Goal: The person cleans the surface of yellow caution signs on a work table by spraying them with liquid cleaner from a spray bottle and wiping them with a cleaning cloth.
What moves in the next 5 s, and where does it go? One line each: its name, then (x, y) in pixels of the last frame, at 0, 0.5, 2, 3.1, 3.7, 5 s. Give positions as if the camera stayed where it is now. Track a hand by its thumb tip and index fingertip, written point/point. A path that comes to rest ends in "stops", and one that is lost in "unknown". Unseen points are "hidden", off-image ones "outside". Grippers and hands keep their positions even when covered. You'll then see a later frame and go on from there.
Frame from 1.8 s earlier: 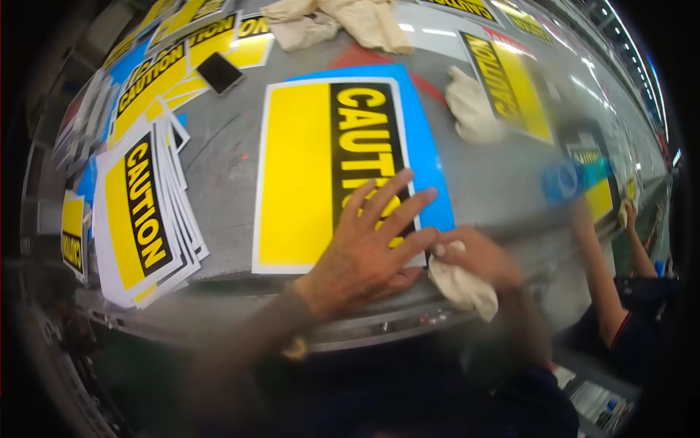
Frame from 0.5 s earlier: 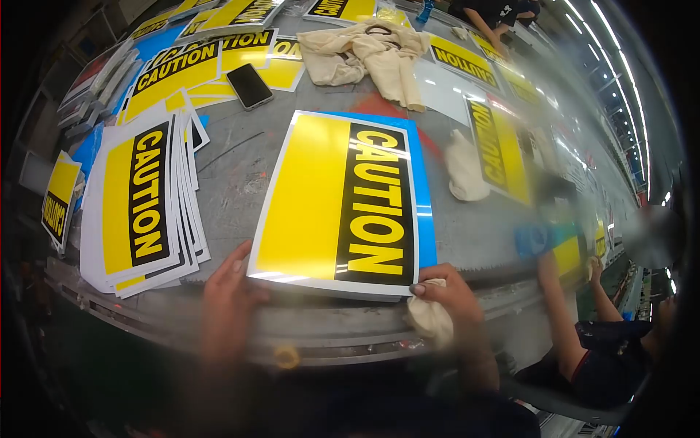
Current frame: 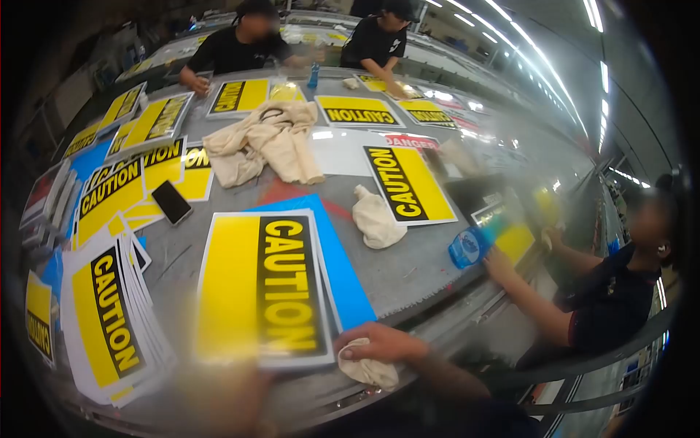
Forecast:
yellow caution sign: (262, 287) (239, 280) (233, 291) (243, 282) (240, 278) (237, 273)
cream cleaning cloth: (367, 366) (372, 338) (291, 305) (353, 267) (386, 275) (386, 282)
left hand: (250, 359)/(248, 342) (213, 345)/(207, 326) (225, 354)/(217, 340) (217, 356)/(204, 335) (220, 355)/(198, 329) (211, 347)/(192, 326)
right hand: (339, 357)/(336, 351) (366, 332)/(361, 313) (304, 332)/(276, 323) (368, 270)/(354, 241) (378, 266)/(369, 257) (401, 256)/(357, 262)

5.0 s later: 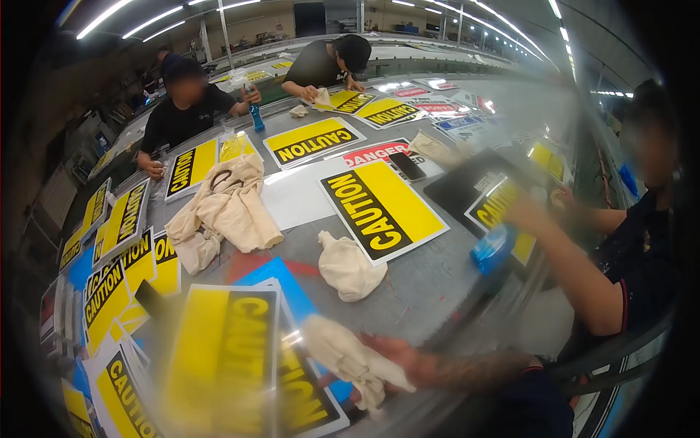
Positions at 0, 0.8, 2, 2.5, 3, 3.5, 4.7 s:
cream cleaning cloth: (352, 359) (362, 318) (371, 325) (367, 326) (366, 327) (331, 342) (267, 414)
left hand: (215, 432)/(197, 414) (209, 432)/(202, 417) (212, 433)/(199, 415) (214, 436)/(201, 415) (217, 437)/(201, 415) (226, 432)/(215, 417) (233, 429)/(225, 419)
right hand: (364, 325)/(315, 343) (364, 306)/(350, 300) (358, 319)/(352, 300) (355, 320)/(347, 303) (354, 322)/(347, 308) (335, 356)/(319, 335) (287, 418)/(251, 412)

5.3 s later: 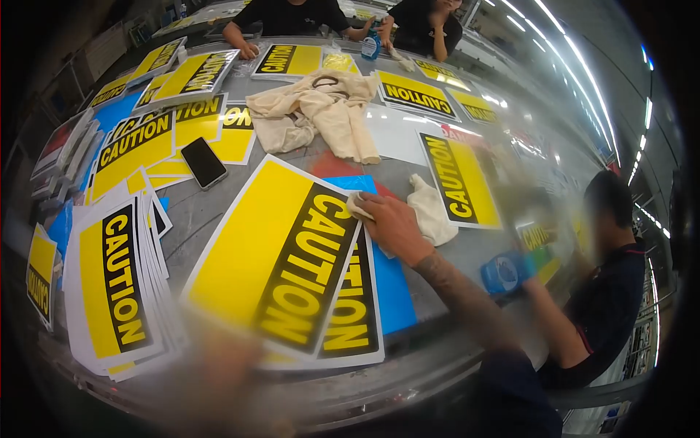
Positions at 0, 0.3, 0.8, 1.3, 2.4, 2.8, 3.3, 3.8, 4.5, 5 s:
yellow caution sign: (276, 252) (280, 251) (279, 255) (278, 255) (270, 255) (268, 261) (262, 263) (267, 265) (277, 252) (276, 255)
cream cleaning cloth: (361, 208) (358, 207) (358, 207) (358, 207) (347, 195) (303, 255) (321, 193) (303, 332) (373, 239) (450, 270)
right hand: (364, 219)/(357, 200) (364, 222)/(358, 203) (363, 221)/(358, 203) (363, 223)/(359, 203) (350, 204)/(339, 186) (310, 273)/(289, 248) (324, 201)/(316, 183) (308, 359)/(274, 352) (372, 233)/(359, 210) (433, 229)/(437, 226)

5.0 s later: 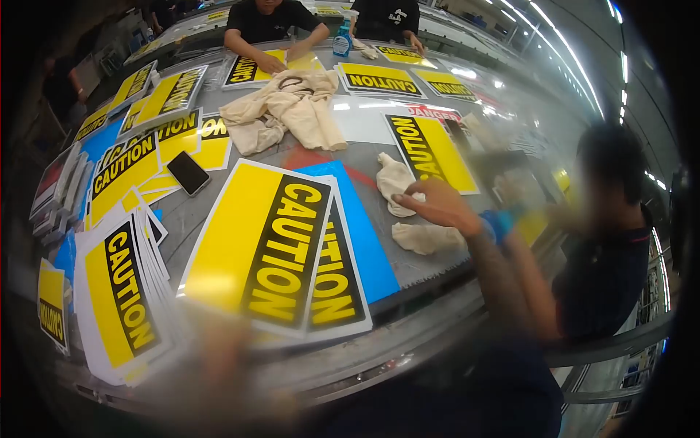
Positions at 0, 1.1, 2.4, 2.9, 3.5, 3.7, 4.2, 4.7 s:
cream cleaning cloth: (396, 184) (422, 190) (327, 234) (331, 218) hidden hidden hidden (258, 302)
left hand: (245, 320)/(234, 303) (250, 318)/(241, 299) (250, 315)/(242, 305) (251, 314)/(244, 307) (254, 319)/(250, 301) (249, 316)/(241, 301) (256, 315)/(247, 294) (236, 310)/(248, 300)
right hand: (399, 198)/(405, 197) (417, 192)/(403, 162) (333, 244)/(311, 226) (338, 226)/(321, 216) (320, 189)/(298, 181) (301, 181)/(281, 173) (298, 229)/(278, 219) (263, 313)/(241, 299)

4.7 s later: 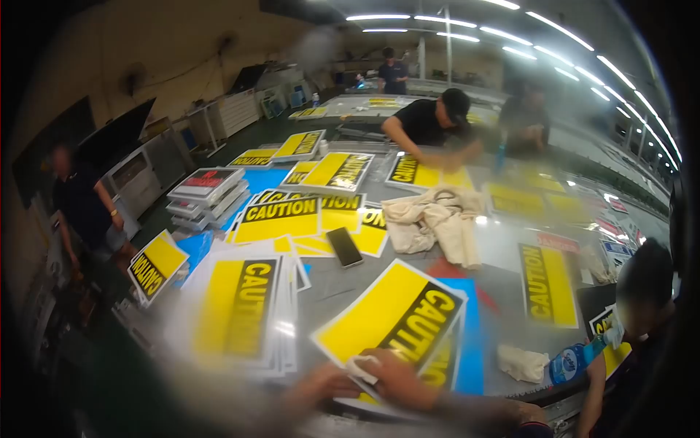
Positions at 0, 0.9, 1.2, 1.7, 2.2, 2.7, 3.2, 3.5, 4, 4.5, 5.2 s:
yellow caution sign: (388, 323) (391, 328) (386, 331) (389, 331) (387, 334) (259, 293) (232, 307) (239, 310) stops
cream cleaning cloth: (363, 370) (370, 374) (439, 291) (370, 385) (403, 360) (469, 377) (482, 376) (490, 384) (579, 402) hidden hidden
blue spray bottle: (575, 360) (575, 360) (575, 360) (575, 360) (575, 360) (575, 360) (575, 360) (575, 360) (575, 360) (569, 367) (517, 405)
left hand: (346, 367)/(356, 364) (352, 370)/(354, 365) (352, 371)/(353, 367) (350, 370)/(350, 365) (350, 371)/(353, 365) (229, 353)/(230, 344) (210, 358)/(215, 357) (209, 356)/(215, 365) (276, 386)/(282, 390) (292, 396)/(293, 394) (291, 401)/(293, 398)
right hand: (367, 378)/(356, 361) (380, 388)/(367, 374) (445, 301)/(438, 286) (378, 398)/(368, 381) (414, 369)/(402, 353) (471, 380)/(467, 370) (480, 380)/(478, 362) (507, 371)/(487, 379) (591, 382)/(595, 386) (585, 328)/(588, 317) (483, 420)/(471, 394)

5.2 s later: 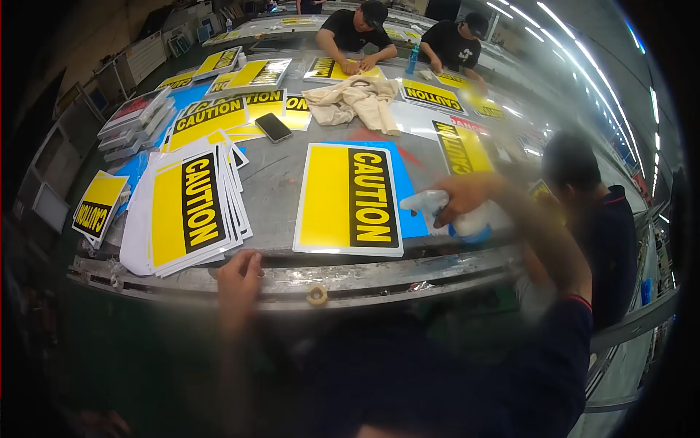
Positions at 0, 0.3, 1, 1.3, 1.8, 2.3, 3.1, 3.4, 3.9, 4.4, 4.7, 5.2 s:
cream cleaning cloth: hidden hidden hidden hidden (459, 186) (361, 178) (346, 159) (352, 170) (365, 226) (389, 208) (389, 227) (389, 229)
blue spray bottle: (464, 221) (459, 204) (497, 191) (494, 196) (504, 190) stops
left hand: (257, 256)/(259, 257) (255, 254)/(258, 255) (255, 258)/(254, 258) (256, 256)/(257, 257) (317, 234)/(315, 227) (332, 252)/(338, 242) (331, 255)/(340, 245) (332, 255)/(340, 246) (331, 256)/(340, 243) stops
right hand: (438, 229)/(418, 212) (435, 202)/(422, 181) (510, 158)/(512, 150) (508, 167)/(509, 159) (446, 174)/(457, 172) (363, 186)/(354, 167) (356, 169)/(342, 152) (360, 179)/(345, 165) (376, 236)/(359, 226) (394, 219)/(384, 202) (397, 237)/(386, 225) (401, 239)/(385, 228)

